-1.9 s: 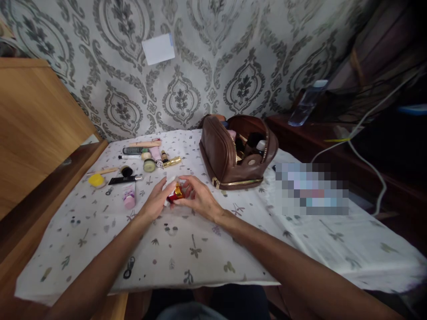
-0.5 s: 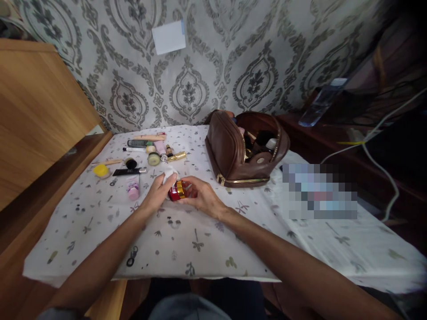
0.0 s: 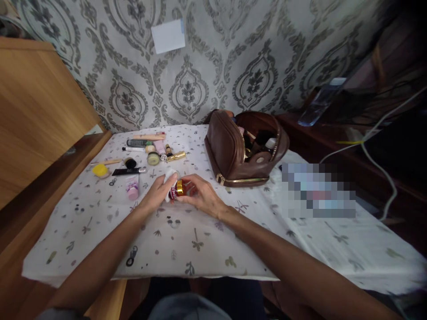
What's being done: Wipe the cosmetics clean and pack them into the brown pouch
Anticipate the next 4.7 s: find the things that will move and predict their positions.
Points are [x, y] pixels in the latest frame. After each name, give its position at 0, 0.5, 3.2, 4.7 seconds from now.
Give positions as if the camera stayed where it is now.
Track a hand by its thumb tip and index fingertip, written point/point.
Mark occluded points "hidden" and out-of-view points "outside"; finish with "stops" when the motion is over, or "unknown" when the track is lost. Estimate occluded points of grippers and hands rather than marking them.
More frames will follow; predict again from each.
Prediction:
white wipe: [169, 177] [167, 190] [172, 189] [162, 180]
left hand: [179, 173]/[178, 187] [172, 167]/[175, 185] [183, 181]/[173, 184] [163, 177]/[169, 168]
right hand: [176, 199]/[178, 181] [177, 198]/[176, 182] [245, 134]/[237, 133] [164, 178]/[162, 177]

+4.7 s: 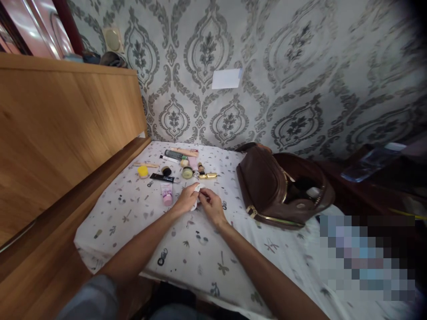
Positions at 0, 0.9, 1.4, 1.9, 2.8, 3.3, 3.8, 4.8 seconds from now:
white wipe: [195, 196] [200, 191] [200, 190] [198, 192] [194, 170] hidden hidden [205, 198]
long pink tube with silver cap: [193, 163] [193, 163] [193, 163] [193, 163] [193, 163] hidden hidden [213, 203]
left hand: [197, 192]/[203, 186] [198, 191]/[202, 194] [197, 194]/[202, 193] [197, 194]/[201, 193] [199, 173]/[195, 174] unknown
right hand: [199, 194]/[195, 192] [203, 191]/[201, 195] [202, 193]/[200, 197] [202, 195]/[199, 197] [203, 192]/[200, 193] [204, 193]/[202, 194] [207, 186]/[206, 181] [221, 212]/[219, 200]

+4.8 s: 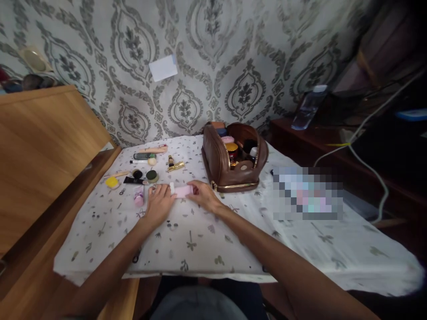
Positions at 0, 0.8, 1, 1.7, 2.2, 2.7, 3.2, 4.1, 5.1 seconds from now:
white wipe: [171, 188] [164, 191] [163, 189] [161, 184] [166, 174] [174, 183] [182, 181] [179, 175] [171, 188]
long pink tube with silver cap: [183, 190] [180, 194] [178, 196] [177, 187] [176, 178] [181, 182] [187, 183] [184, 189] [183, 191]
left hand: [175, 194]/[171, 191] [167, 186]/[165, 191] [163, 183]/[160, 192] [151, 170]/[160, 171] [172, 174]/[175, 169] [175, 186]/[171, 190] [183, 185]/[185, 186] [184, 181]/[181, 178] [169, 173]/[173, 174]
right hand: [187, 196]/[185, 186] [187, 199]/[187, 193] [186, 201]/[184, 192] [183, 196]/[187, 196] [167, 191]/[171, 198] [181, 183]/[183, 178] [181, 190]/[184, 182] [175, 199]/[176, 196] [183, 198]/[182, 193]

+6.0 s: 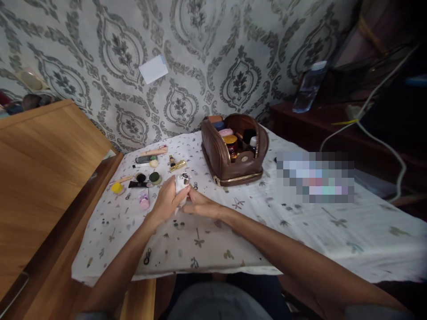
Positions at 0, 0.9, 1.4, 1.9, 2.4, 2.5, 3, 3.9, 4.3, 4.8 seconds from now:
white wipe: [179, 186] [187, 197] [181, 200] hidden hidden hidden [157, 204] [165, 202] [155, 204] [181, 202]
long pink tube with silver cap: [185, 185] [186, 195] [183, 198] [174, 201] [175, 201] [174, 201] [174, 201] [175, 202] [171, 201] [175, 203]
left hand: [188, 186]/[184, 185] [187, 194]/[187, 195] [177, 189]/[179, 195] [161, 193]/[161, 195] [161, 197]/[162, 197] [161, 206]/[162, 195] [153, 208]/[161, 202] [161, 204]/[167, 198] [153, 205]/[157, 201] [175, 208]/[181, 200]
right hand: [181, 207]/[174, 186] [184, 203]/[190, 194] [183, 204]/[188, 196] [187, 203]/[188, 196] [187, 203]/[189, 196] [187, 203]/[188, 196] [188, 203]/[189, 197] [188, 205]/[189, 200] [190, 204]/[185, 197] [186, 206]/[186, 200]

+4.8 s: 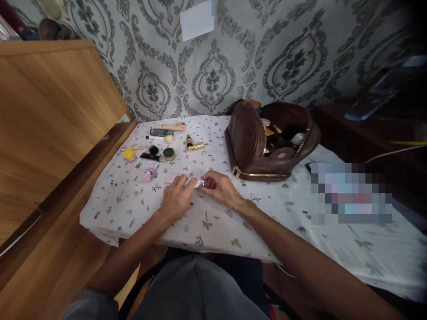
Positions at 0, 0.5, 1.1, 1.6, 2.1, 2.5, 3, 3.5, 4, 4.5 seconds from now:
white wipe: [195, 183] [167, 180] [196, 183] [173, 177] [180, 178] [194, 180] [174, 173] [171, 171] [198, 181] [175, 171]
long pink tube with silver cap: [189, 182] [185, 181] [186, 181] [187, 179] [190, 178] [186, 177] [189, 177] [188, 175] [184, 172] [189, 175]
left hand: [189, 187]/[196, 181] [166, 182]/[169, 178] [188, 188]/[194, 180] [170, 180]/[173, 173] [177, 181]/[181, 173] [188, 184]/[193, 176] [171, 175]/[174, 168] [170, 173]/[172, 165] [191, 185]/[198, 177] [174, 174]/[177, 165]

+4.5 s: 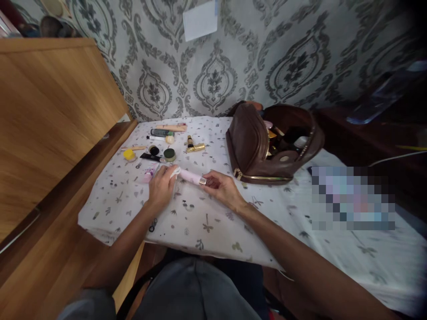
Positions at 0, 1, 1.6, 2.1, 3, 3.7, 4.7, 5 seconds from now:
white wipe: [175, 172] [200, 178] [174, 167] [199, 178] [177, 170] [199, 181] [182, 170] [200, 180]
left hand: [174, 175]/[177, 166] [195, 179]/[198, 174] [174, 168]/[177, 166] [191, 181]/[198, 174] [177, 171]/[179, 167] [193, 184]/[201, 178] [181, 173]/[184, 166] [194, 183]/[202, 178]

